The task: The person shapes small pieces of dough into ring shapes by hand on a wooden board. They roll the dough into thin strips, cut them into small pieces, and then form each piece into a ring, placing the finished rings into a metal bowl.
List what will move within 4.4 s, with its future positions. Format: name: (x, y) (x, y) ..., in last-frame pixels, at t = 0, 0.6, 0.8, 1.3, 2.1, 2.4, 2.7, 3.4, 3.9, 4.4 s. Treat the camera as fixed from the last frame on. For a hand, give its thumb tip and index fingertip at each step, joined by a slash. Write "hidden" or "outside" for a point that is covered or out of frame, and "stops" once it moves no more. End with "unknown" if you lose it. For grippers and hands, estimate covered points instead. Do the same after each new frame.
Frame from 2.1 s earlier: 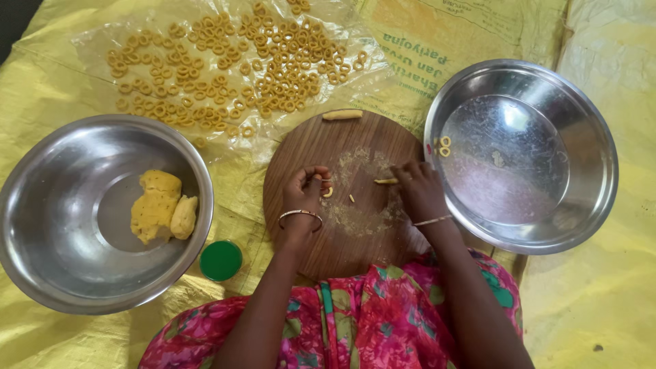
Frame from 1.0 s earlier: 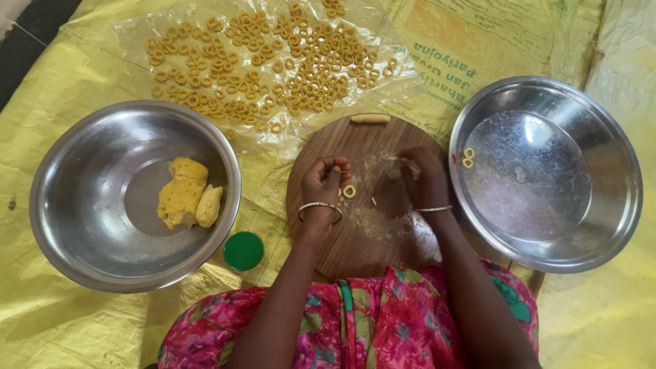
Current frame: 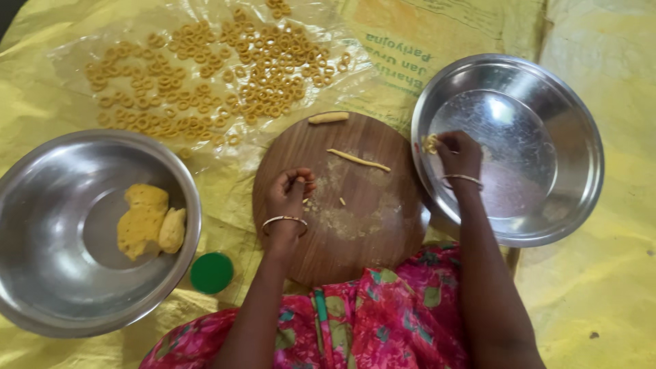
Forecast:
small dough ring: (432, 146) (436, 157) (436, 156) (435, 155) (441, 157) stops
small dough ring: hidden hidden hidden hidden (308, 196) (328, 189) (335, 189) (436, 173) (438, 168) (445, 167)
left hand: (302, 177)/(306, 173) (310, 178)/(315, 174) (311, 177)/(316, 174) (306, 178)/(311, 175) (307, 193)/(300, 188) (326, 184)/(318, 180) (333, 187)/(325, 178) (329, 184)/(326, 175) (331, 181)/(327, 175) (297, 197)/(295, 193)
right hand: (436, 142)/(439, 137) (444, 155)/(444, 154) (445, 157)/(445, 154) (448, 156)/(450, 152) (344, 189)/(338, 186) (341, 190)/(336, 180) (340, 187)/(336, 185) (447, 171)/(442, 167) (449, 166)/(445, 164) (422, 170)/(417, 164)

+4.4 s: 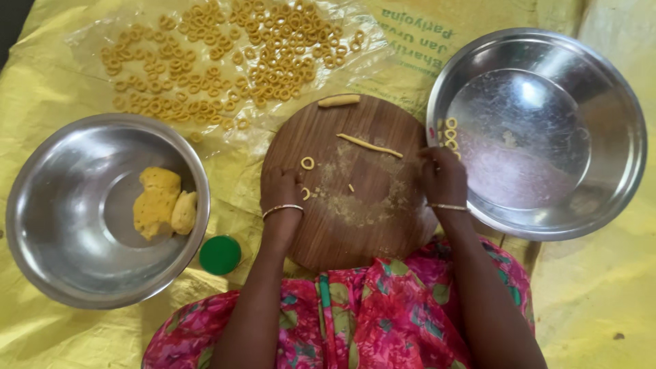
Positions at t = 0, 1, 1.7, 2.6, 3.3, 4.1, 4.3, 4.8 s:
small dough ring: (304, 194) (432, 138) (455, 172) (455, 172) (460, 168) stops
small dough ring: (308, 163) (308, 163) (308, 163) (308, 163) (312, 167) (347, 180) (352, 179) (354, 177)
left hand: (300, 186)/(298, 182) (345, 184)/(341, 174) (343, 186)/(343, 178) (342, 185)/(342, 177) (310, 174)/(310, 159) (347, 179)/(344, 165) (350, 179)/(350, 170) (352, 176)/(349, 167)
right hand: (428, 161)/(424, 155) (435, 149)/(438, 143) (460, 172)/(460, 174) (467, 173)/(464, 173) (416, 156)/(414, 151) (364, 185)/(357, 177) (358, 187)/(354, 179) (363, 176)/(357, 173)

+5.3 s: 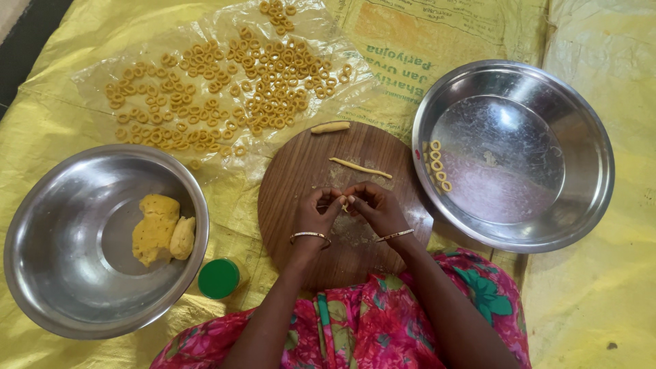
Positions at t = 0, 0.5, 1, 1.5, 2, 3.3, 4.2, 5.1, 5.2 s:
long thin dough strip: (361, 168) (361, 168) (361, 168) (361, 168) (361, 168) (347, 169) (336, 203) (329, 197) (329, 197)
small dough ring: (345, 202) (346, 201) (452, 195) (452, 197) hidden (440, 208) stops
left hand: (343, 199)/(340, 196) (343, 198)/(342, 194) (344, 199)/(340, 188) (342, 196)/(340, 189) (314, 182)/(318, 179) (306, 181)/(312, 177) (314, 213)/(314, 202) (312, 194)/(320, 194) (310, 194)/(316, 192)
right hand: (351, 198)/(348, 194) (352, 199)/(350, 194) (458, 193)/(458, 192) (458, 192)/(459, 192) (439, 177)/(439, 170) (350, 169)/(352, 164) (354, 198)/(345, 190) (348, 179)/(345, 172) (342, 171)/(346, 167)

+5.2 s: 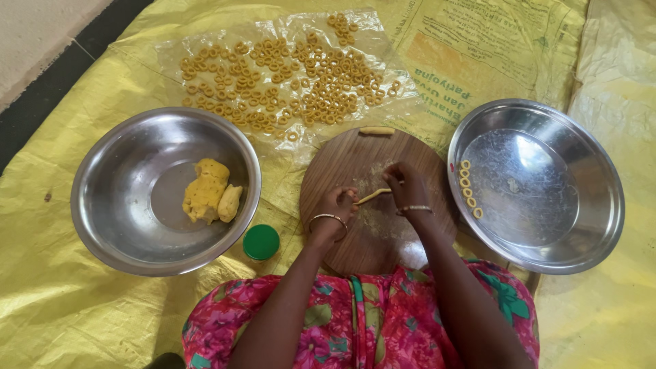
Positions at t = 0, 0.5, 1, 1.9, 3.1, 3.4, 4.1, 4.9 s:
long thin dough strip: (373, 195) (373, 195) (383, 199) (392, 199) (393, 199) (391, 200) (389, 197) (387, 187)
left hand: (351, 193)/(356, 194) (343, 187)/(348, 186) stops
right hand: (387, 175)/(390, 173) (388, 176)/(384, 168) (405, 196)/(398, 188) (374, 223)/(364, 213) (361, 214)/(361, 208) (361, 215)/(361, 207) (364, 213)/(357, 201) (355, 209)/(359, 180)

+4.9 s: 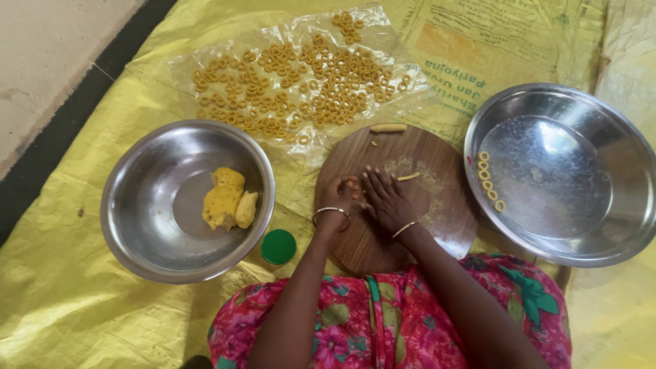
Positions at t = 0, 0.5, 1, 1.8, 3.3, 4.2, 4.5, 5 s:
long thin dough strip: (396, 180) (393, 182) (391, 185) (395, 193) (399, 195) (400, 185) (403, 192) (403, 192)
right hand: (365, 205)/(367, 175) (357, 218)/(363, 182) (358, 221)/(359, 187) (373, 230)/(376, 196) (381, 231)/(389, 195) (383, 207)/(392, 173) (391, 224)/(399, 190) (394, 223)/(402, 188)

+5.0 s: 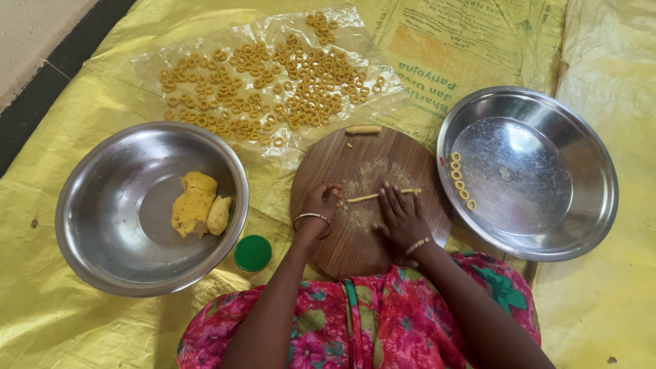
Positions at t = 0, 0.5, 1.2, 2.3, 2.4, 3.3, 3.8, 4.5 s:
long thin dough strip: (384, 194) (387, 194) (391, 185) (398, 184) (399, 192) (396, 185) (372, 195) (365, 187)
left hand: (336, 191)/(339, 189) (334, 192)/(339, 189) (332, 192)/(337, 189) (333, 194)/(337, 191) (333, 194)/(337, 192) (362, 197)/(358, 192) (330, 198)/(329, 193) (318, 194)/(316, 187)
right hand: (375, 225)/(383, 191) (381, 224)/(389, 191) (383, 202)/(397, 170) (396, 204)/(414, 171) (399, 221)/(416, 186) (431, 187)/(431, 176) (412, 192)/(408, 185) (379, 205)/(391, 174)

